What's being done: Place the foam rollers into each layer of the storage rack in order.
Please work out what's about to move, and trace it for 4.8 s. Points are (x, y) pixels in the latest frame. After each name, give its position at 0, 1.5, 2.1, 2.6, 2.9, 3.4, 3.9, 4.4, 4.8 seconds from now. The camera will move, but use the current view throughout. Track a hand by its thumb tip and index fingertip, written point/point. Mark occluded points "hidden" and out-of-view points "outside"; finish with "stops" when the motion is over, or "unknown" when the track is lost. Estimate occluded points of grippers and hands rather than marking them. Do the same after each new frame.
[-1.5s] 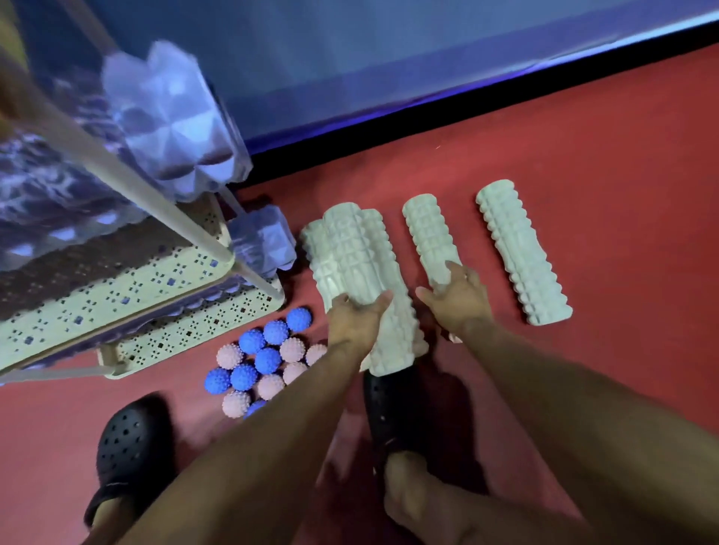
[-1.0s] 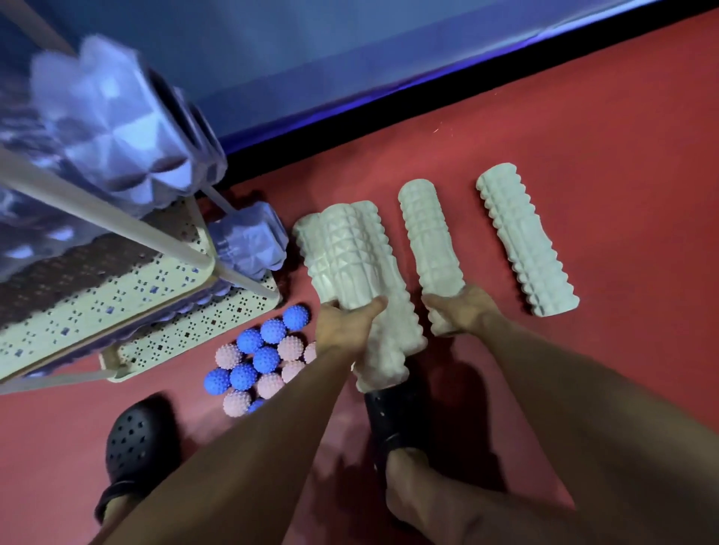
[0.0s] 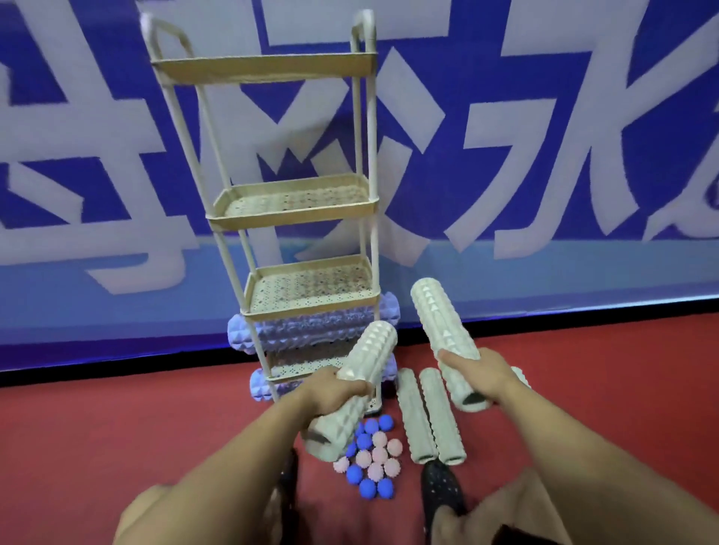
white foam roller: (352, 390) (307, 333) (316, 319) (325, 299) (320, 289) (306, 287) stops
white foam roller: (449, 343) (305, 270) (303, 271) (308, 266) stops
left hand: (371, 386)/(353, 387) (286, 351)/(293, 315) (292, 338)/(301, 301) (301, 313)/(302, 278) (287, 303)/(280, 275) (290, 306)/(279, 280) (295, 306)/(281, 280) (354, 352)/(348, 331) (428, 382)/(418, 368)
right hand: (438, 355)/(452, 366) (327, 270)/(336, 251) (318, 269)/(331, 272) (325, 311)/(334, 297) (324, 301)/(337, 283) (310, 294)/(321, 271) (321, 289)/(330, 274) (378, 349)/(378, 340) (476, 398)/(486, 388)

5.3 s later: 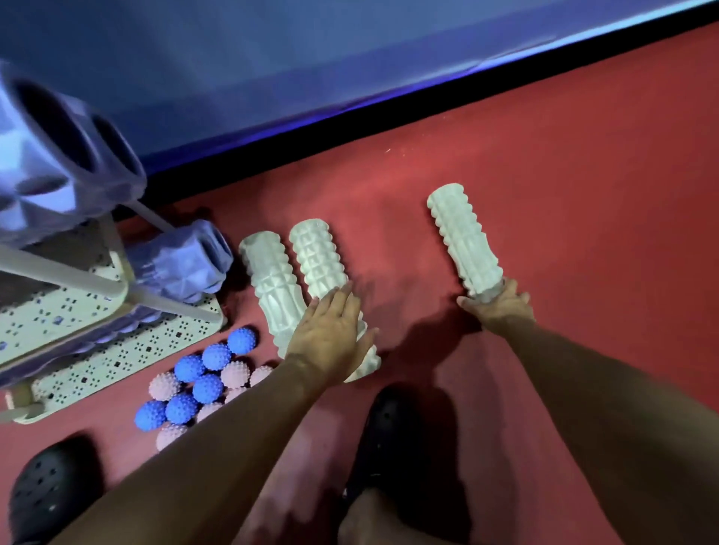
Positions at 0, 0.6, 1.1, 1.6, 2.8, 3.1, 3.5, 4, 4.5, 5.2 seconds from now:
white foam roller: (470, 249) (451, 288) hidden hidden hidden hidden hidden hidden hidden hidden
white foam roller: (279, 298) (279, 298) (279, 298) (279, 298) (279, 298) (279, 298) (279, 298) (279, 298) (287, 307) (306, 300)
white foam roller: (329, 287) (329, 287) (329, 287) (329, 287) (329, 287) (329, 287) (329, 287) (329, 287) (330, 294) (354, 279)
left hand: (375, 322)/(357, 290) (360, 319)/(337, 273) outside unknown
right hand: (456, 301)/(506, 289) (447, 316)/(473, 330) outside unknown

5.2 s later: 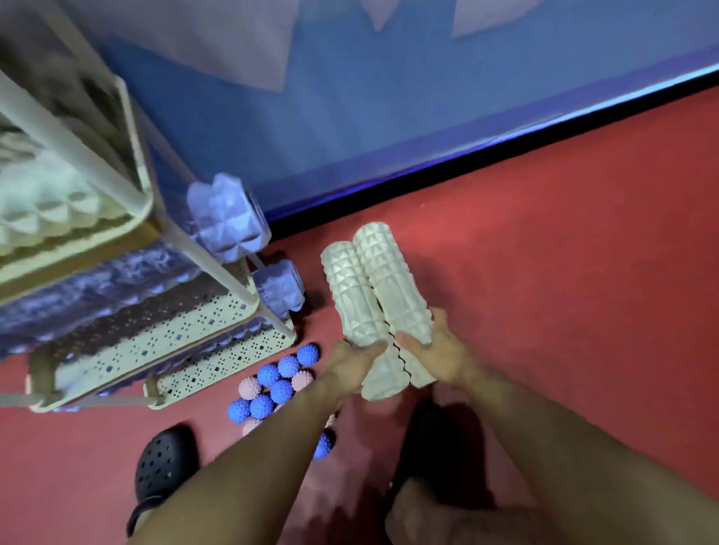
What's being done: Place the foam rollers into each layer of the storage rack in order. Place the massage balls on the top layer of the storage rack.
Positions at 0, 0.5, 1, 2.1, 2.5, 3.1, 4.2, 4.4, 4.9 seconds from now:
white foam roller: (362, 318) (345, 179) hidden hidden hidden hidden hidden hidden hidden
white foam roller: (399, 301) (544, 108) hidden hidden hidden hidden hidden hidden hidden
left hand: (386, 345)/(378, 352) (400, 368)/(359, 331) unknown
right hand: (395, 332)/(424, 312) (546, 269)/(620, 163) unknown

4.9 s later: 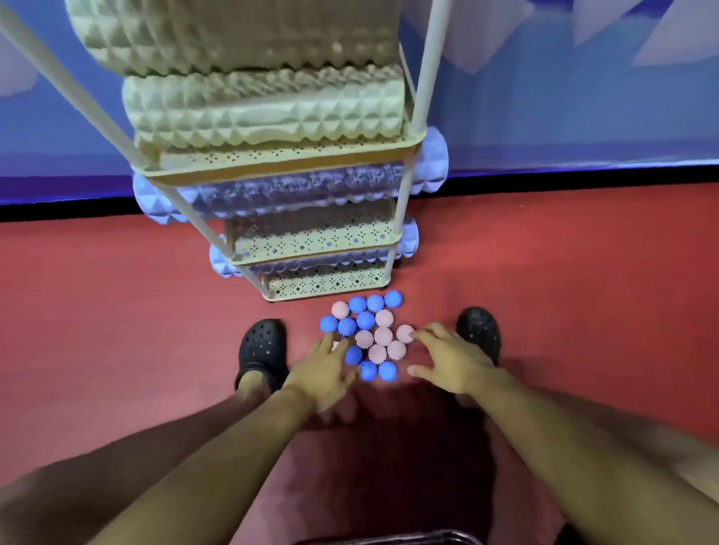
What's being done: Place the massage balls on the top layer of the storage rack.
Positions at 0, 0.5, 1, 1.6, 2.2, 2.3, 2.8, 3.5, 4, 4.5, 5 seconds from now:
blue spiky massage ball: (388, 371) (388, 371) (392, 370) (405, 360) (357, 235) (329, 187) hidden hidden hidden hidden hidden
blue spiky massage ball: (367, 371) (369, 371) (370, 371) (385, 364) (321, 254) (280, 215) hidden hidden hidden hidden hidden
pink spiky massage ball: (397, 351) (397, 351) (398, 348) (424, 345) (422, 228) (418, 182) hidden hidden hidden hidden hidden
pink spiky massage ball: (406, 334) (406, 334) (406, 327) (440, 343) (460, 227) (466, 181) hidden hidden hidden hidden hidden
left hand: (359, 369)/(351, 343) (389, 380)/(387, 359) (392, 378)/(387, 359) (407, 367)/(399, 355) (368, 263)/(351, 213) (351, 226)/(328, 162) unknown
right hand: (404, 370)/(408, 333) (394, 360)/(391, 343) (395, 356)/(395, 343) (420, 351)/(425, 343) (414, 260)/(425, 215) (405, 220)/(422, 160) unknown

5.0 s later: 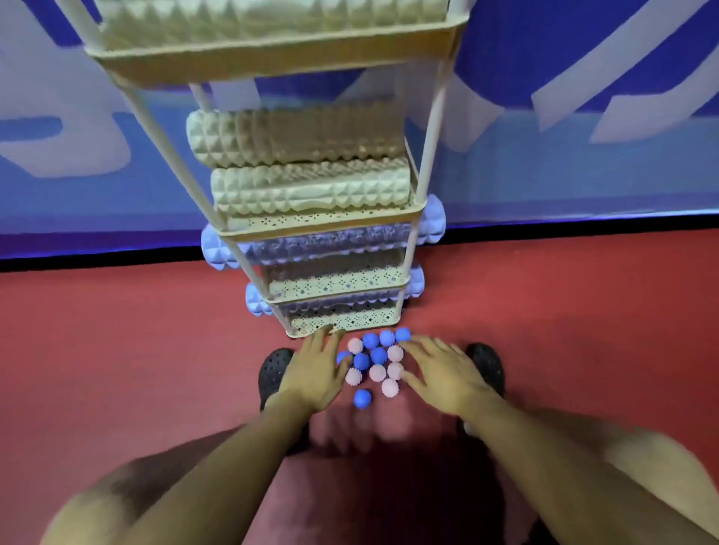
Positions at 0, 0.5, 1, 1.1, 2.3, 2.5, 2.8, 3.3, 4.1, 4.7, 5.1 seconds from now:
blue spiky massage ball: (362, 398) (362, 398) (365, 400) (365, 400) (366, 319) (358, 263) outside hidden hidden hidden hidden
pink spiky massage ball: (353, 376) (353, 376) (354, 383) (355, 381) (335, 297) (315, 230) outside hidden outside outside hidden
pink spiky massage ball: (390, 387) (390, 387) (388, 391) (387, 392) (403, 309) (403, 242) outside hidden outside outside hidden
pink spiky massage ball: (395, 370) (395, 370) (392, 372) (391, 372) (427, 309) (437, 243) outside hidden hidden hidden hidden
left hand: (350, 356)/(340, 331) (371, 411)/(361, 380) (371, 413)/(363, 392) (371, 412)/(365, 390) (388, 339)/(361, 310) (385, 287)/(351, 247) (338, 21)/outside unknown
right hand: (402, 373)/(402, 344) (385, 405)/(385, 372) (389, 404)/(388, 384) (390, 405)/(386, 385) (403, 326)/(414, 308) (404, 264)/(421, 237) outside unknown

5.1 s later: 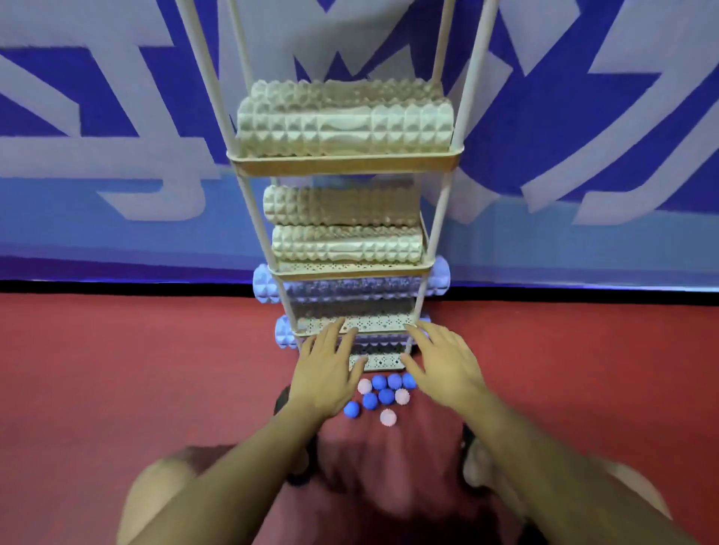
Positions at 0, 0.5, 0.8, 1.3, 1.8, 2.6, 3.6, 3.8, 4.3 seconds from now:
blue spiky massage ball: (352, 409) (352, 409) (353, 406) (356, 407) (359, 408) hidden outside outside outside
blue spiky massage ball: (370, 400) (370, 400) (370, 400) (369, 403) (369, 401) (378, 356) outside outside outside
pink spiky massage ball: (388, 417) (388, 417) (388, 417) (387, 423) (387, 426) (408, 370) outside outside outside
pink spiky massage ball: (402, 396) (402, 396) (402, 396) (396, 399) (396, 402) (421, 357) hidden hidden outside
left hand: (363, 356)/(352, 332) (368, 412)/(359, 396) (373, 415)/(370, 395) (373, 409)/(369, 393) (376, 404)/(374, 396) (385, 359)/(382, 350) outside outside outside
right hand: (403, 355)/(407, 333) (393, 421)/(400, 396) (381, 429)/(391, 400) (382, 436)/(389, 414) (390, 434)/(386, 420) (399, 381)/(401, 360) outside outside outside

